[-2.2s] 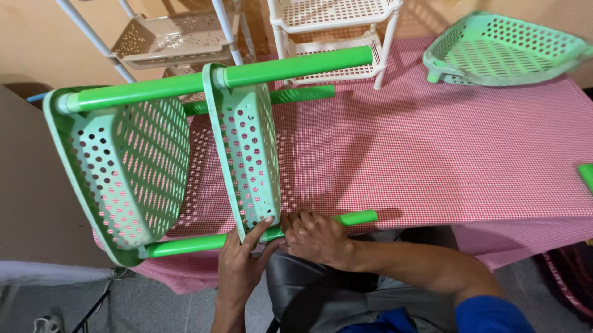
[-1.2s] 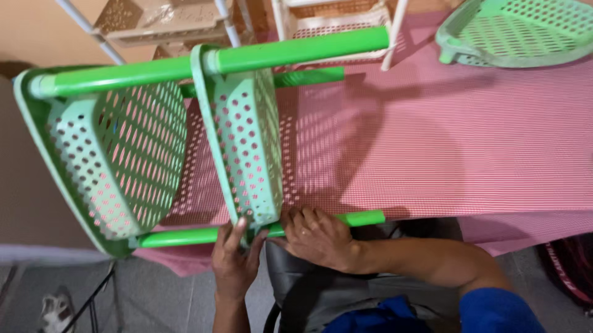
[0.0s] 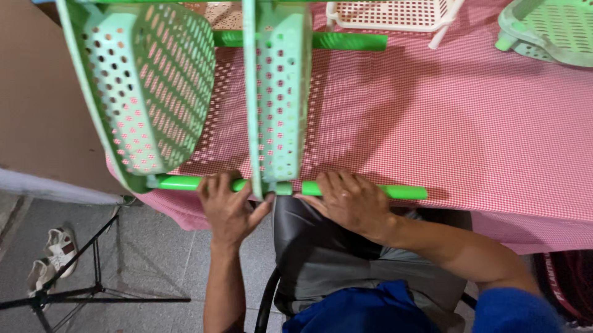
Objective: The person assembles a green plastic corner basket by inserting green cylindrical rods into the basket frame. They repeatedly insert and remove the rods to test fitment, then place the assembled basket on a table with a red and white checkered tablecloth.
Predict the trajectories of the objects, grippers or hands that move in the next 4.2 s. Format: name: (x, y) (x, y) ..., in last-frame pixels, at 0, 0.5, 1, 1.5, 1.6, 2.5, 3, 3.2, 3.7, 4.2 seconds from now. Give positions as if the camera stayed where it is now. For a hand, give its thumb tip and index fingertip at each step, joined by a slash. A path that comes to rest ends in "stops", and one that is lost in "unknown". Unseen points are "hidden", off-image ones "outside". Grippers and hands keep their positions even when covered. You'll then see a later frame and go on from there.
long green plastic rod: (364, 191) (421, 195) (477, 203) (441, 141) (434, 139) (420, 139) (419, 141) (416, 143) (422, 139) (421, 139)
left hand: (276, 196)/(252, 185) (317, 256)/(301, 243) (432, 194)/(430, 140) (400, 147)/(392, 125) (396, 148)/(388, 125) (366, 144)/(359, 124) (363, 141)/(359, 130) (363, 141)/(357, 132) (370, 142)/(360, 124) (373, 144)/(362, 126)
right hand: (301, 204)/(327, 179) (354, 235)/(386, 198) (571, 260)/(493, 237) (524, 151)/(503, 136) (502, 152)/(492, 131) (475, 159)/(483, 140) (478, 158)/(482, 143) (479, 157)/(478, 144) (481, 158)/(487, 137) (476, 153)/(482, 133)

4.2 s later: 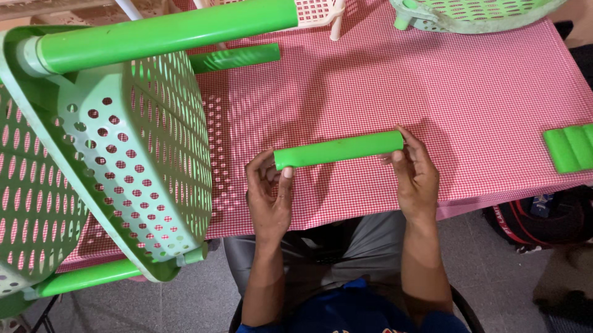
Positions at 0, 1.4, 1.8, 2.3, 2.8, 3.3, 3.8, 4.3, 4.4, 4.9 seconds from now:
long green plastic rod: (338, 150) (340, 149) (336, 150) (339, 146) (340, 143) (347, 144) (348, 144) (352, 153) (351, 152) (346, 151)
left hand: (289, 169)/(275, 151) (288, 169)/(275, 155) (282, 167)/(269, 143) (281, 168)/(270, 141) (285, 168)/(270, 141) (290, 171)/(273, 144) (285, 161)/(270, 132) (290, 160)/(276, 147) (288, 161)/(274, 149) (281, 160)/(276, 163)
right hand: (394, 152)/(397, 127) (399, 149)/(397, 130) (398, 153)/(401, 129) (396, 153)/(403, 125) (392, 151)/(403, 126) (401, 150)/(416, 119) (413, 156)/(425, 130) (424, 154)/(418, 143) (424, 152)/(417, 138) (426, 152)/(424, 124)

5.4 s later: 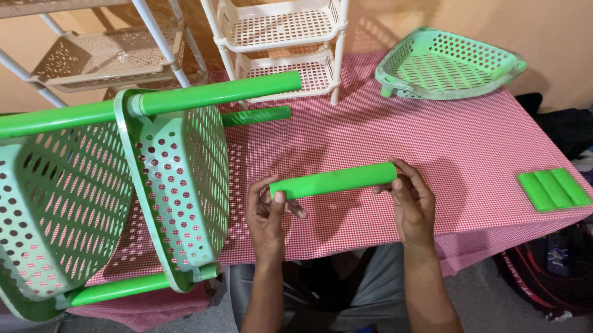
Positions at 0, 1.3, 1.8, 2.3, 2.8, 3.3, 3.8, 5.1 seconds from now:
long green plastic rod: (334, 180) (348, 178) (349, 179) (370, 180) (444, 163) (520, 142) (515, 137) (511, 131)
left hand: (281, 191)/(278, 175) outside/(414, 328) (372, 227)/(372, 194) (342, 201)/(341, 175) (408, 185)/(406, 157) (474, 161)/(477, 141) (477, 155)/(471, 141) (467, 134)/(467, 127)
right hand: (397, 181)/(393, 158) (413, 170)/(399, 164) (415, 171)/(402, 165) (424, 165)/(413, 159) (461, 172)/(496, 138) (540, 151)/(568, 123) (552, 134)/(551, 122) (543, 145)/(547, 134)

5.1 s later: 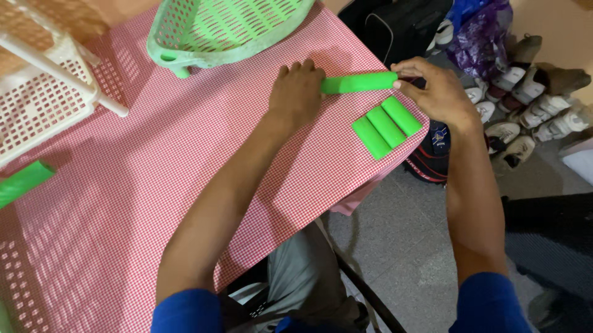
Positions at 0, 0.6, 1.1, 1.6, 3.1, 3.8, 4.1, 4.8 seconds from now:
long green plastic rod: (358, 83) (365, 57) (366, 56) (362, 56) (248, 126) stops
left hand: (321, 96)/(319, 85) (346, 55)/(342, 23) (345, 53)/(336, 27) (340, 63)/(347, 22) outside outside outside outside
right hand: (395, 87)/(397, 69) (387, 91)/(392, 77) (388, 90)/(392, 75) (400, 81)/(412, 55) outside outside outside outside

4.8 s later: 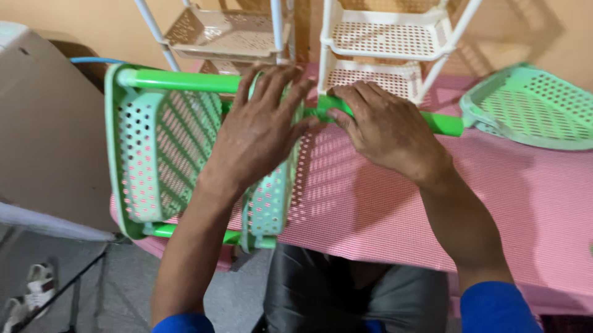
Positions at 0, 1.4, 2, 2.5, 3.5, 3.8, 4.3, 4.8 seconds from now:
long green plastic rod: (390, 117) (394, 208) (398, 207) (399, 209) (394, 207) stops
left hand: (317, 123)/(306, 81) (348, 210)/(348, 192) (347, 210)/(346, 191) (346, 211)/(344, 195) (343, 207)/(336, 191) (350, 212)/(342, 190) (349, 211)/(342, 190) (348, 208)/(340, 189)
right hand: (330, 117)/(339, 94) (438, 227)/(447, 209) (448, 224)/(455, 214) (451, 224)/(455, 215) (443, 225)/(450, 213) (443, 224)/(449, 212) (441, 223)/(448, 212) (442, 227)/(448, 219)

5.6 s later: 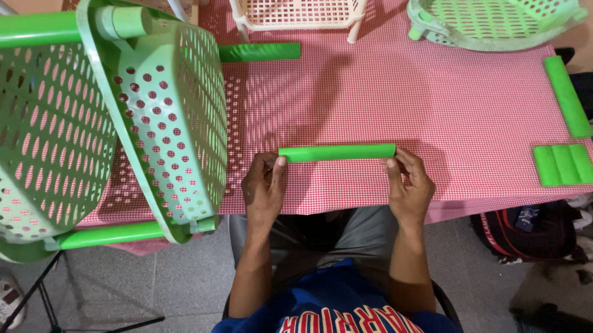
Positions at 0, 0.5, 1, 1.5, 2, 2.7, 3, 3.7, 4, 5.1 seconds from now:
long green plastic rod: (336, 153) (336, 149) (327, 147) (346, 141) (369, 182) (358, 159) (386, 150) (539, 99) (554, 87) (556, 88)
left hand: (283, 158)/(281, 162) (280, 156)/(279, 152) (313, 148)/(290, 114) (353, 176)/(342, 147) (343, 175)/(352, 157) (346, 156)/(315, 106) (376, 146)/(343, 90) (529, 98)/(508, 43) (542, 89)/(525, 41) (533, 112)/(544, 84)
right hand: (389, 161)/(394, 148) (387, 160)/(393, 150) (365, 196)/(365, 178) (353, 203)/(358, 186) (418, 180)/(370, 165) (378, 187)/(369, 156) (405, 180)/(398, 149) (533, 137)/(559, 107) (552, 118)/(574, 96) (557, 113)/(568, 101)

